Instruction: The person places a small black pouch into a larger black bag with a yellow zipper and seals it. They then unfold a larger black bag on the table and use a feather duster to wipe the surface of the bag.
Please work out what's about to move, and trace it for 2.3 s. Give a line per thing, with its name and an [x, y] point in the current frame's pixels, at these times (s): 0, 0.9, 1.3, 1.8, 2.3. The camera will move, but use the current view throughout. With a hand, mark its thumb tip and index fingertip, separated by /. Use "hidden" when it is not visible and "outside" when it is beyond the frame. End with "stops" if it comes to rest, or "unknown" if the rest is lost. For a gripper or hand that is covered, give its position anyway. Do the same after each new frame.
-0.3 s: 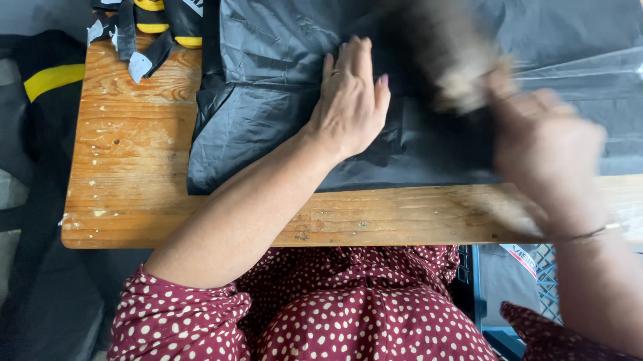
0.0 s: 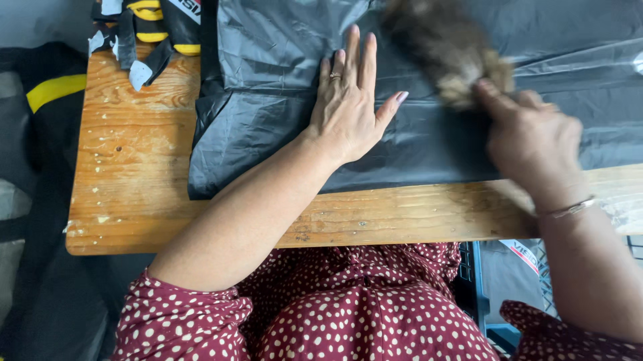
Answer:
brown feather duster: [457, 58] [529, 49] [421, 90] [482, 42] [410, 65]
large black bag: [427, 87] [422, 88] [424, 85] [424, 94] [399, 122]
left hand: [403, 94]/[370, 40] [393, 91]/[372, 75] [377, 105]/[363, 99] [385, 107]/[372, 97] [355, 98]/[363, 77]
right hand: [506, 124]/[483, 85] [550, 111]/[536, 69] [497, 151]/[472, 114] [526, 96]/[511, 62] [472, 122]/[457, 85]

